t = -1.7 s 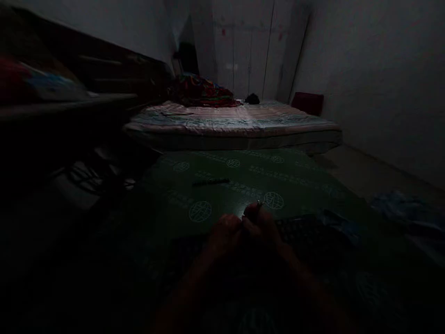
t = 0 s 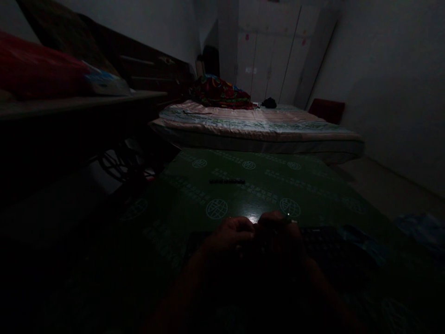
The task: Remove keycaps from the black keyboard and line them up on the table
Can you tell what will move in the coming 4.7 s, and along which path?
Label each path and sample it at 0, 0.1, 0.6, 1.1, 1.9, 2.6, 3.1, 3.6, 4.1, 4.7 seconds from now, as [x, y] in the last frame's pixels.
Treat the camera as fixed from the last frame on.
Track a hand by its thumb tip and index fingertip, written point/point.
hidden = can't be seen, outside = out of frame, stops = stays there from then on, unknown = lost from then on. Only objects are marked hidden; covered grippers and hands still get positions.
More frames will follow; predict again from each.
keycap puller: [282, 221] [283, 220] hidden hidden hidden hidden hidden hidden [255, 176] [314, 202]
black keycap: [254, 232] [254, 231] [246, 222] [250, 224] [254, 186] hidden hidden hidden [250, 184] [250, 182]
left hand: [256, 238]/[255, 233] [256, 239]/[255, 233] [245, 219]/[245, 222] [250, 221]/[248, 226] [226, 203]/[228, 209] [222, 205]/[224, 211] [224, 207]/[225, 212] [225, 207]/[226, 213] [225, 207]/[226, 212] [273, 241]/[276, 241]
right hand: [260, 224]/[261, 230] [259, 226]/[259, 232] [261, 226]/[252, 220] [258, 235]/[247, 230] [255, 186]/[255, 189] [250, 184]/[249, 185] [250, 184]/[249, 184] [250, 185]/[248, 184] [250, 181]/[251, 180] [311, 196]/[290, 216]

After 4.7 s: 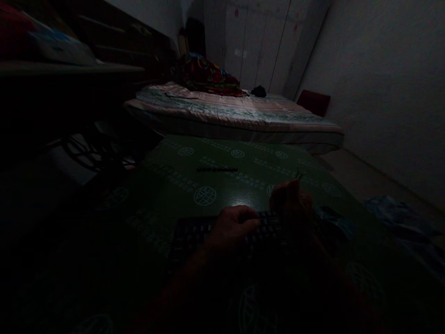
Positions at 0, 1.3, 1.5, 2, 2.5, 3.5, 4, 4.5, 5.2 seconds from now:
keycap puller: [297, 186] [281, 191] [284, 190] [286, 189] [283, 190] [266, 195] [264, 196] [265, 197] [269, 200]
left hand: [259, 223]/[261, 223] [256, 222]/[258, 218] [254, 224]/[257, 218] [255, 224]/[257, 217] [249, 214]/[250, 218] [248, 221]/[253, 221] [248, 221]/[251, 220] [254, 212]/[253, 216] [253, 215]/[254, 216]
right hand: [294, 180]/[275, 200] [264, 198]/[266, 205] [268, 198]/[269, 203] [272, 196]/[272, 200] [260, 199]/[264, 205] [255, 201]/[261, 209] [253, 205]/[257, 206] [256, 203]/[255, 199] [261, 204]/[261, 200]

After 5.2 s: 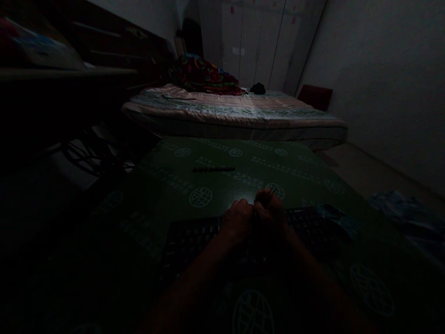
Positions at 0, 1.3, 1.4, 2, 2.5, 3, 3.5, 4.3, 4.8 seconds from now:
keycap puller: [266, 200] [278, 195] [279, 196] [278, 200] [277, 198] [276, 195] [265, 185] [254, 173] [241, 165]
black keycap: hidden [249, 200] [249, 199] [245, 197] [246, 199] [239, 197] [243, 201] [248, 182] [237, 172]
left hand: [249, 216]/[251, 217] [247, 207]/[246, 199] [246, 206]/[245, 198] [243, 203]/[241, 194] [245, 202]/[242, 198] [240, 199]/[239, 196] [243, 203]/[241, 196] [222, 193]/[223, 194] [216, 193]/[217, 194]
right hand: [257, 204]/[257, 200] [254, 193]/[253, 200] [254, 192]/[253, 200] [258, 188]/[253, 196] [259, 186]/[255, 194] [257, 191]/[251, 195] [244, 210]/[240, 205] [248, 182]/[249, 183] [240, 174]/[239, 173]

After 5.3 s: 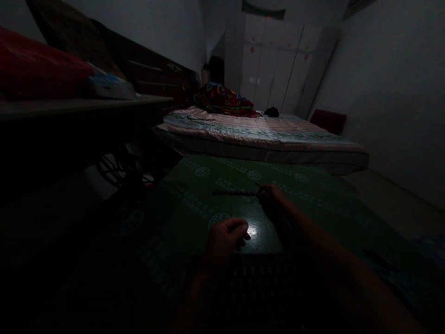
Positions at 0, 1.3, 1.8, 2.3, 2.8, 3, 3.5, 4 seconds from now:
keycap puller: [261, 187] [331, 232] [321, 234] [320, 231] [315, 231] [312, 232] [310, 232] [307, 233]
left hand: [248, 226]/[248, 227] [283, 250]/[282, 251] [289, 256]/[294, 259] [286, 254]/[291, 252] [284, 257]/[290, 256] [283, 258]/[289, 257] [282, 259]/[290, 257] [281, 258]/[285, 255]
right hand: [260, 196]/[259, 196] [310, 229]/[309, 234] [304, 239]/[306, 243] [304, 239]/[305, 243] [300, 240]/[303, 244] [298, 241]/[301, 244] [296, 240]/[300, 244] [293, 242]/[295, 244]

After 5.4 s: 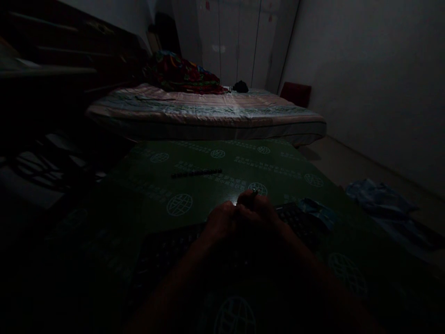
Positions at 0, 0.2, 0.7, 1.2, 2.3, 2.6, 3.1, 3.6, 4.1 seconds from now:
left hand: [240, 218]/[241, 220] [238, 221]/[240, 221] [235, 222]/[238, 225] [234, 222]/[237, 224] [234, 223]/[240, 223] [233, 224]/[239, 225] [234, 223]/[237, 226] stops

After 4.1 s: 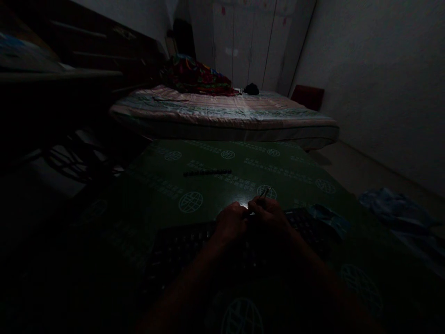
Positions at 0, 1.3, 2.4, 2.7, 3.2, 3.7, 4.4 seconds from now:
keycap puller: [260, 200] [269, 196] [268, 212] [271, 212] [265, 224] [273, 214] [285, 198]
black keycap: hidden [248, 211] [241, 211] [241, 208] [237, 209] [239, 208] [241, 207]
left hand: [245, 220]/[248, 221] [247, 215]/[250, 217] [247, 212]/[245, 208] [248, 210]/[245, 205] [242, 211]/[240, 203] [240, 209]/[237, 201] [239, 211]/[237, 197]
right hand: [251, 205]/[253, 212] [257, 197]/[253, 207] [247, 211]/[240, 210] [248, 210]/[240, 208] [241, 216]/[234, 213] unknown

